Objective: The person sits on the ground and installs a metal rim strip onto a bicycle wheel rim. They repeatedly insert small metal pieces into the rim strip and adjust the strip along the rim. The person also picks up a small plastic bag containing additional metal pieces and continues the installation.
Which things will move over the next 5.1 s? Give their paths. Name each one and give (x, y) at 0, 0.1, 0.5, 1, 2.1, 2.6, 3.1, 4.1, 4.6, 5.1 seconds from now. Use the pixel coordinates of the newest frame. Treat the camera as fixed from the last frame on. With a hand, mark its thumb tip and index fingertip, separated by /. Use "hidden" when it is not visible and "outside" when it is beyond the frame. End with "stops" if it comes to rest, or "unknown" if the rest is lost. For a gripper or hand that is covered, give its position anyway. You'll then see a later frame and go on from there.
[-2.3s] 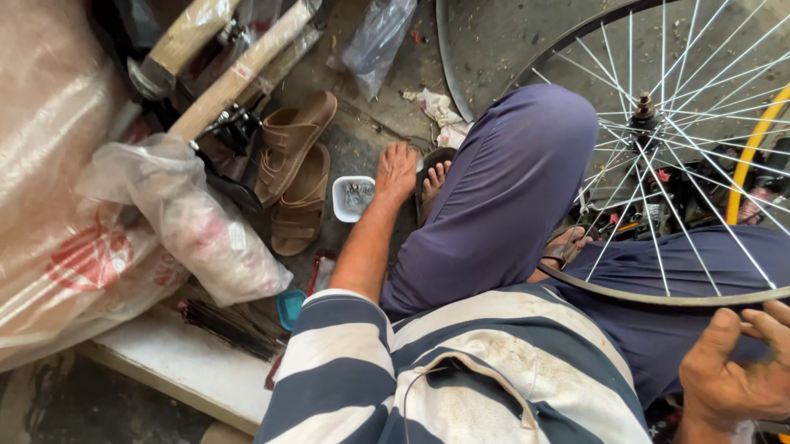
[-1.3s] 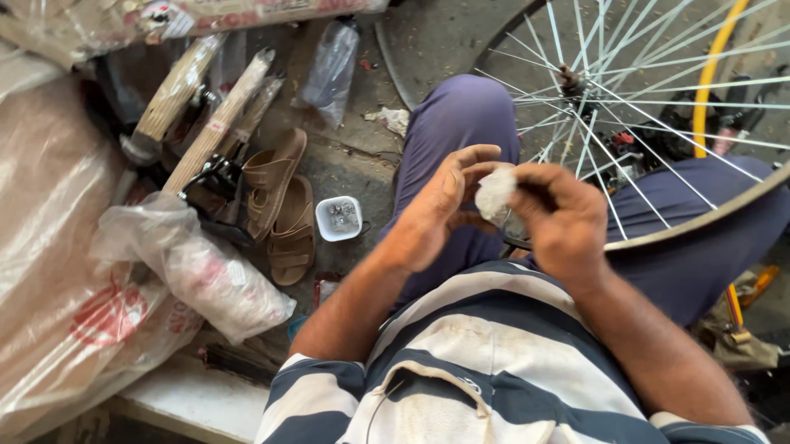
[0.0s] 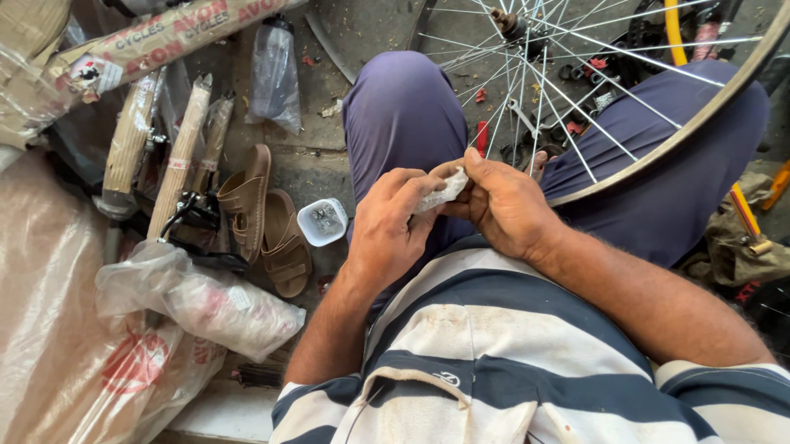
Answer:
spoked bicycle wheel: (528, 37) (528, 37) (528, 37) (528, 37) (528, 37) (524, 37) (522, 37) outside outside outside
small plastic bag of metal pieces: (442, 191) (440, 192) (424, 185) (406, 196) hidden hidden hidden hidden hidden hidden
small metal spoke nipples: hidden hidden (469, 193) (463, 211) hidden hidden hidden (577, 151) hidden hidden
left hand: (441, 206)/(438, 181) (442, 206)/(436, 179) (434, 208)/(416, 168) (417, 211)/(416, 169) (342, 138)/(335, 130) (498, 56)/(492, 52) (528, 107)/(527, 107) (545, 89)/(552, 88) (538, 74)/(545, 71) (536, 71)/(544, 56)
right hand: (475, 152)/(439, 174) (474, 152)/(438, 174) (481, 154)/(441, 173) (460, 218)/(427, 190) (759, 154)/(735, 168) (691, 172)/(685, 160) (689, 174)/(679, 163) (589, 163)/(590, 148) (564, 105)/(569, 92) (560, 90)/(590, 69)

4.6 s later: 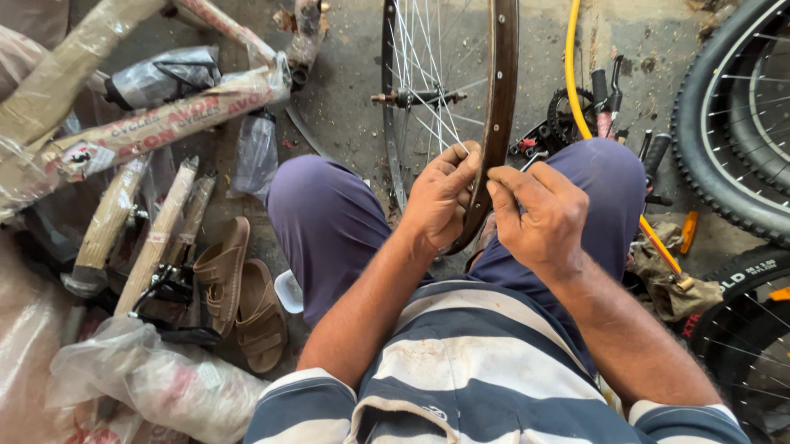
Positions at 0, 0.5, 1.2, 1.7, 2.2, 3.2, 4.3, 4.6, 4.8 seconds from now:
left hand: (473, 157)/(478, 154) (471, 154)/(476, 143) (470, 157)/(471, 138) (479, 151)/(479, 132) (478, 149)/(477, 132) (471, 156)/(470, 133) (445, 131)/(443, 136) (438, 121)/(437, 117) (426, 132)/(426, 132)
right hand: (492, 179)/(494, 170) (491, 169)/(510, 153) (487, 180)/(502, 154) (471, 43)/(512, 36) (474, 41)/(502, 31) (467, 41)/(502, 30) (495, 24)/(533, 18) (481, 26)/(516, 16) (478, 28)/(505, 9)

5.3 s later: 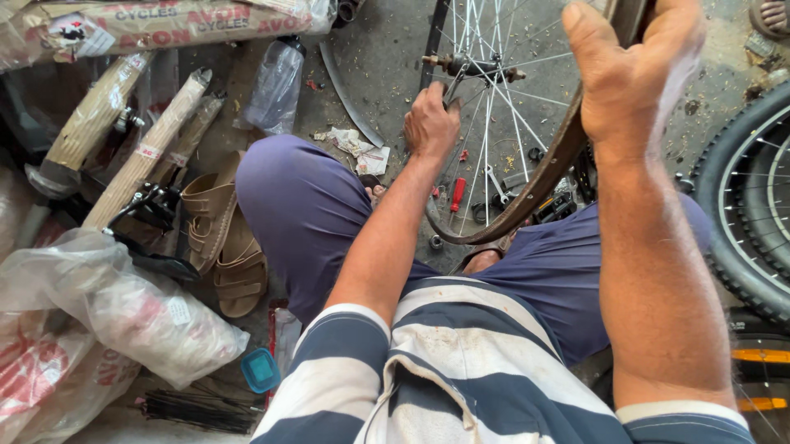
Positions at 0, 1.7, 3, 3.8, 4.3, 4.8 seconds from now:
left hand: (460, 96)/(444, 93) (447, 124)/(437, 91) (455, 91)/(446, 92) (454, 119)/(457, 113) (496, 164)/(467, 172) (516, 178)/(525, 175)
right hand: (579, 19)/(609, 18) (599, 21)/(620, 28) outside/(612, 11) outside outside unknown

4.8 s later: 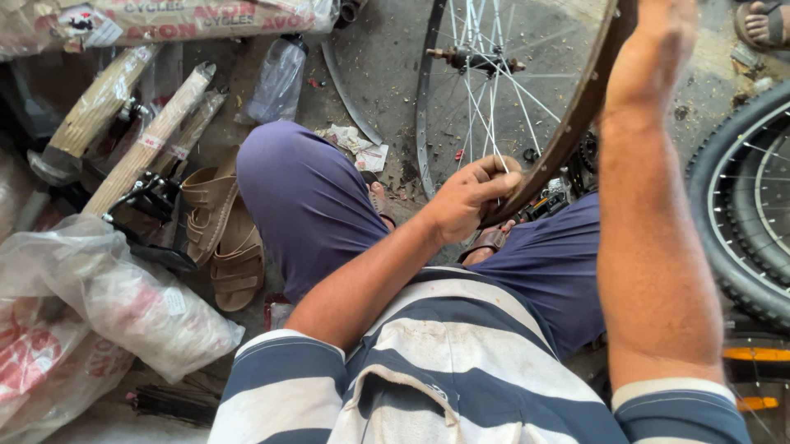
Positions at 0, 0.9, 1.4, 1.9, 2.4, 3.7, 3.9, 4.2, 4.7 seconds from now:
spoked bicycle wheel: (476, 62) (486, 48) (487, 49) (487, 50) (478, 46) (487, 47) (491, 47) (503, 36) (500, 35)
small metal spoke nipples: hidden hidden (576, 144) hidden hidden (549, 152) (556, 97) (574, 73) (608, 27)
left hand: (513, 175)/(522, 172) (543, 100)/(544, 98) (547, 105)/(548, 105) (552, 113)/(553, 108) (535, 114)/(535, 97) (532, 103)/(527, 91) (534, 104)/(528, 103) (501, 113)/(481, 99) (532, 124)/(539, 124)

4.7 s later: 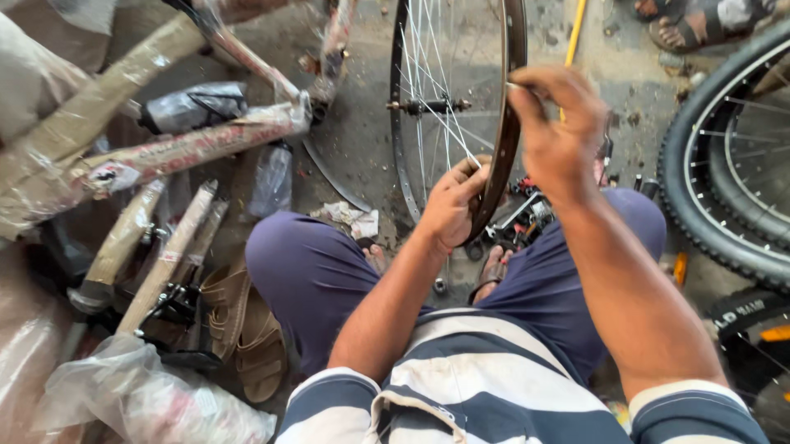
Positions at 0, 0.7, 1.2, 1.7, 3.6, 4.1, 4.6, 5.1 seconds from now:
spoked bicycle wheel: (434, 107) (433, 113) (436, 110) (433, 113) hidden hidden (490, 160) (482, 159)
small plastic bag of metal pieces: hidden hidden hidden hidden hidden hidden (307, 306) (345, 303)
left hand: (486, 167)/(493, 165) (491, 167)/(495, 161) (489, 163)/(492, 157) (481, 164)/(480, 155) (255, 253)/(247, 251) (319, 314)/(311, 303) (312, 300)/(302, 302) (444, 306)/(427, 276)
right hand: (510, 101)/(516, 91) (503, 188)/(509, 176) (507, 163)/(526, 145) (477, 79)/(523, 23) unknown

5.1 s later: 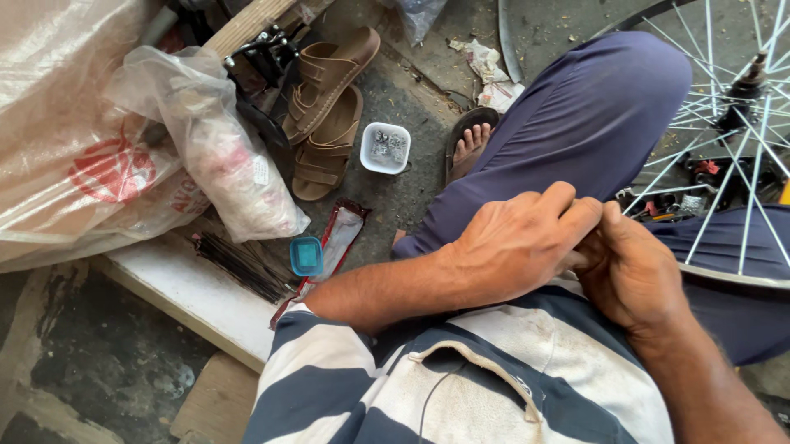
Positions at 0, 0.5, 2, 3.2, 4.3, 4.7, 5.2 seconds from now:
spoked bicycle wheel: (738, 105) (738, 105) (738, 105) (730, 108) (738, 102) (743, 101) (711, 114)
small plastic bag of metal pieces: (451, 169) (539, 213) (358, 156) hidden hidden hidden hidden
left hand: (582, 254)/(593, 212) (534, 236)/(552, 185) (375, 156)/(367, 140) (617, 102)/(624, 92) (610, 190)/(596, 173) (621, 202)/(616, 196) (640, 232)/(629, 217)
right hand: (612, 200)/(562, 211) (592, 205)/(544, 201) (622, 246)/(616, 245) outside outside outside outside

